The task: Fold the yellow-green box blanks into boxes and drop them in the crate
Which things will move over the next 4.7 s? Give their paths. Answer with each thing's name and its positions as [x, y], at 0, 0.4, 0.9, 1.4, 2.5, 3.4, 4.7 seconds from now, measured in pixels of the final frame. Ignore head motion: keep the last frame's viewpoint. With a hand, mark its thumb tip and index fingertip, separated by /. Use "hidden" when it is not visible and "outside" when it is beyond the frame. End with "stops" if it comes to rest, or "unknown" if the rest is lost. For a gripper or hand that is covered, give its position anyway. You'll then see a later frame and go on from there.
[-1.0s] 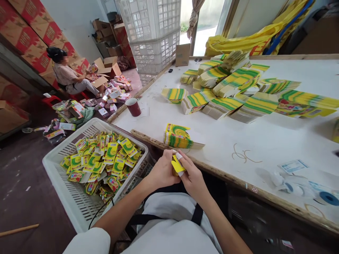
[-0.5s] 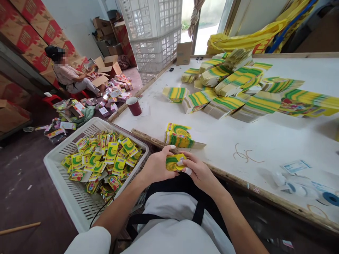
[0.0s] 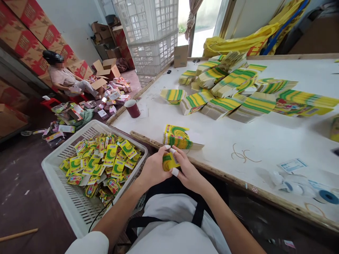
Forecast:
yellow-green box blank: [170, 162] [143, 144] [128, 155] stops
yellow-green box blank: [177, 133] [179, 133] [158, 152] [169, 155] [176, 166] [179, 166] [172, 166]
left hand: [171, 170]/[169, 149] [147, 154]/[140, 138] [160, 152]/[167, 147] [168, 154]/[168, 150] [184, 176]/[174, 151] [171, 175]/[176, 163] [175, 177]/[171, 157]
right hand: [172, 168]/[168, 151] [183, 142]/[184, 132] [166, 167]/[169, 152] [173, 163]/[172, 159] [181, 160]/[173, 162] [177, 160]/[174, 155] [177, 169]/[173, 170]

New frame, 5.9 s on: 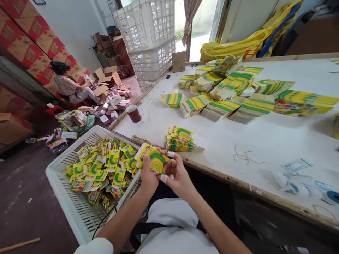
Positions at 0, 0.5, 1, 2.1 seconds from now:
yellow-green box blank: [153, 159] [156, 161] [164, 166] [175, 157]
right hand: [160, 175]/[166, 155] [160, 176]/[160, 166] [171, 169]/[167, 163] [178, 165]/[177, 159]

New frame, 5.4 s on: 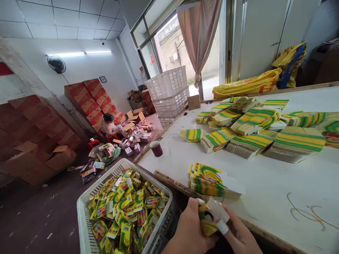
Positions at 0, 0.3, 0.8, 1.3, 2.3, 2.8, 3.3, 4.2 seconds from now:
right hand: [216, 220]/[210, 208] [223, 211]/[222, 219] [218, 219]/[215, 214] [219, 221]/[222, 224] [227, 220]/[212, 211] [211, 212]/[211, 206] [218, 224]/[209, 201] [223, 234]/[213, 221]

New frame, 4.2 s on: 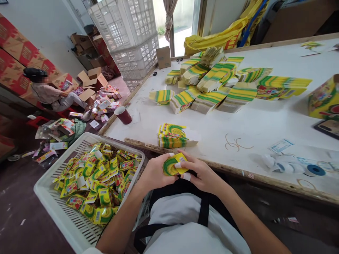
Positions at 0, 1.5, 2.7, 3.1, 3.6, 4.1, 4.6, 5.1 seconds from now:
yellow-green box blank: [173, 131] [161, 155] [168, 168] [173, 156] [176, 164] [178, 165] [178, 160] [174, 160]
left hand: [175, 177]/[175, 158] [143, 153]/[159, 147] [169, 179]/[170, 157] [181, 170]/[168, 148] [185, 173]/[173, 147] [176, 172]/[174, 160] [174, 170]/[171, 154] [174, 168]/[169, 153]
right hand: [183, 173]/[175, 167] [163, 170]/[165, 157] [182, 165]/[171, 170] [187, 164]/[192, 152] [186, 162]/[178, 161] [179, 165]/[175, 156] [184, 163]/[179, 150] [181, 166]/[176, 162]

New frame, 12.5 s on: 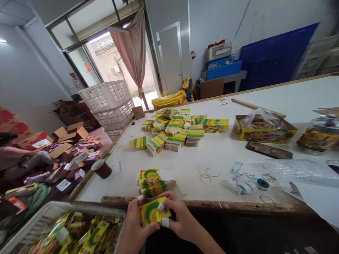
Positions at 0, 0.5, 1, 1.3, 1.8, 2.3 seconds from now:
yellow-green box blank: [155, 212] [150, 207] [118, 215] [98, 220] stops
yellow-green box blank: [150, 176] [150, 176] [151, 177] [149, 179] [129, 219] [150, 207]
left hand: [153, 220]/[143, 199] [144, 206]/[140, 201] [89, 232]/[77, 233] [140, 208]/[135, 198] [118, 207]/[133, 206] [136, 206]/[142, 198]
right hand: [161, 223]/[159, 212] [159, 216]/[162, 193] [162, 181]/[158, 175] [161, 187]/[157, 177] [138, 247]/[140, 221] [162, 208]/[159, 209]

